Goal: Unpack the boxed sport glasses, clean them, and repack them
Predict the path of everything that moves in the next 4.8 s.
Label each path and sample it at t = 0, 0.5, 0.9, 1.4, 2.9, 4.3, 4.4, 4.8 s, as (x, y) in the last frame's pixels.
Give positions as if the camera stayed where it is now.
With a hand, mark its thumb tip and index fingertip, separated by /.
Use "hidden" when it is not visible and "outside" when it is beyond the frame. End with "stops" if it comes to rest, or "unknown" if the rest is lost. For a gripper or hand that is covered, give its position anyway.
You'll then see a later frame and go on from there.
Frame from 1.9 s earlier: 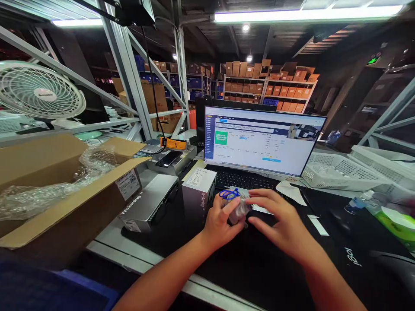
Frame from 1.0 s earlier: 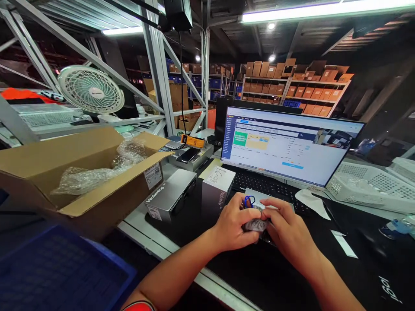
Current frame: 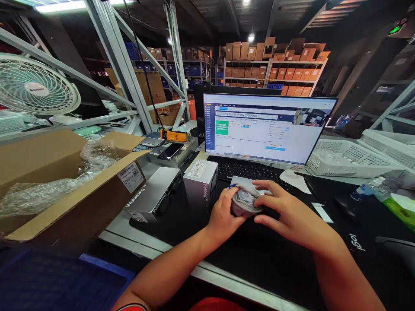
gray drawstring pouch: (245, 200) (243, 211) (256, 208) (249, 205) (231, 202) (227, 207) (226, 207) (229, 202)
black sport glasses: hidden hidden hidden hidden (278, 179) (255, 180) (251, 181) (240, 149)
white paper sleeve strip: hidden hidden hidden hidden (295, 172) (270, 197) (282, 205) (298, 203)
left hand: (248, 211)/(240, 189) (239, 213)/(230, 201) (246, 213)/(245, 202) (246, 213)/(244, 197) (216, 224)/(225, 215) (258, 177)/(254, 180) (255, 175)/(250, 179) (228, 155)/(230, 157)
right hand: (258, 213)/(256, 211) (260, 224)/(253, 215) (275, 189)/(270, 191) (259, 207)/(256, 210) (296, 166)/(296, 169) (279, 167)/(275, 179) (279, 169)/(278, 180) (281, 196)/(286, 199)

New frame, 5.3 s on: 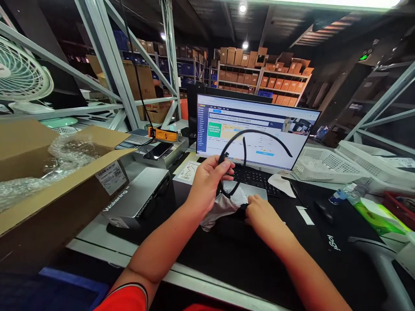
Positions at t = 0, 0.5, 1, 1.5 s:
black sport glasses: (239, 155) (241, 172) (261, 174) (264, 187)
white paper sleeve strip: (282, 219) (277, 233) stops
left hand: (232, 160)/(231, 163) (241, 167)/(236, 171) (259, 193)/(259, 195) (250, 193)/(256, 173)
right hand: (249, 215)/(249, 220) (250, 195)/(243, 191) (301, 174)/(297, 173) (292, 183)/(286, 182)

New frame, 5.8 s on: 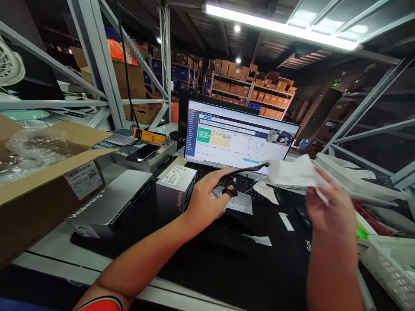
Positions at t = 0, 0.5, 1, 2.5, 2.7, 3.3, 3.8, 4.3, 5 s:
black sport glasses: (239, 181) (228, 170) (243, 182) (247, 182) (238, 176) (237, 174) (240, 184) (232, 183) (233, 194)
white cleaning wipe: (295, 174) (243, 187) (249, 194) (254, 196) (234, 194) (231, 197) (253, 196) (294, 190) (254, 199)
left hand: (228, 186)/(234, 170) (223, 184)/(224, 164) (235, 195)/(242, 175) (231, 197)/(246, 177) (232, 194)/(234, 173) (228, 191)/(232, 170) (224, 192)/(242, 175) (218, 185)/(234, 172) (220, 191)/(231, 182)
right hand: (316, 183)/(320, 169) (254, 184)/(249, 177) (251, 182)/(262, 202) (258, 178)/(264, 193) (237, 187)/(247, 207) (232, 186)/(247, 205) (259, 178)/(267, 191) (294, 184)/(312, 205) (256, 193)/(256, 182)

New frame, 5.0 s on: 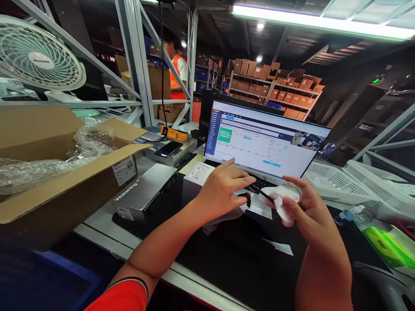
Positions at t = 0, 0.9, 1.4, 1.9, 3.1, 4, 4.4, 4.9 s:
black sport glasses: (258, 195) (266, 206) (265, 205) (270, 203) (270, 211) (264, 208) (265, 193) (266, 177)
white cleaning wipe: (280, 203) (264, 219) (280, 225) (267, 217) (286, 229) (277, 223) (264, 228) (272, 199)
left hand: (245, 191)/(256, 183) (261, 206)/(259, 203) (255, 200)/(261, 196) (260, 203)/(264, 203) (254, 197)/(265, 195) (255, 202)/(262, 195) (263, 208)/(263, 208) (256, 205)/(261, 180)
right hand: (284, 197)/(283, 185) (260, 210)/(272, 215) (274, 227)/(292, 218) (263, 209)/(277, 212) (285, 228)/(296, 221) (267, 214)/(279, 208) (267, 221)/(284, 225) (271, 196)/(286, 203)

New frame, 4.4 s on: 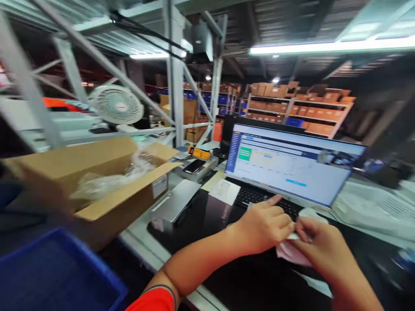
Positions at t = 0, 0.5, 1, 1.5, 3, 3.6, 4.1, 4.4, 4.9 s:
black sport glasses: (289, 212) (289, 195) (302, 201) (307, 213) (306, 209) (297, 203) (295, 208) (298, 206) (297, 200)
white cleaning wipe: (291, 251) (298, 219) (306, 225) (324, 231) (284, 233) (287, 222) (307, 219) (303, 222) (289, 221)
left hand: (288, 227)/(288, 228) (281, 224)/(284, 198) (279, 223)/(294, 212) (274, 226)/(300, 226) (284, 215)/(287, 218) (281, 211)/(277, 216) (289, 221)/(287, 216) (292, 220)/(289, 215) (284, 211)/(283, 209)
right hand: (294, 244)/(314, 250) (296, 215)/(314, 224) (305, 218)/(332, 226) (332, 214)/(355, 224) (286, 219)/(306, 229) (283, 213)/(311, 228) (310, 208)/(324, 220) (303, 209)/(321, 219) (289, 213)/(305, 216)

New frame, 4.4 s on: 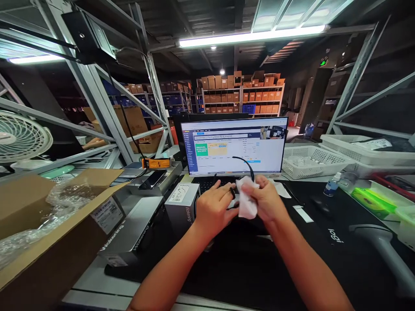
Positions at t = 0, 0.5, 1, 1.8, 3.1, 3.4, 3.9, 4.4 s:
black sport glasses: (241, 186) (240, 180) (243, 194) (239, 218) (240, 208) (245, 218) (249, 222) (248, 218)
white cleaning wipe: (246, 198) (236, 201) (264, 181) (260, 224) (249, 229) (270, 221) (272, 184) (253, 196)
left hand: (239, 200)/(237, 196) (232, 195)/(232, 192) (234, 199)/(234, 195) (233, 219)/(233, 212) (237, 211)/(235, 214) (235, 215)/(229, 216) (236, 219)/(231, 219) (234, 215)/(233, 216)
right hand: (241, 188)/(261, 189) (232, 195)/(250, 191) (260, 171)/(269, 178) (252, 219)/(262, 215) (242, 219)/(254, 217) (260, 217)/(279, 206) (276, 169)/(278, 169) (260, 186)/(262, 188)

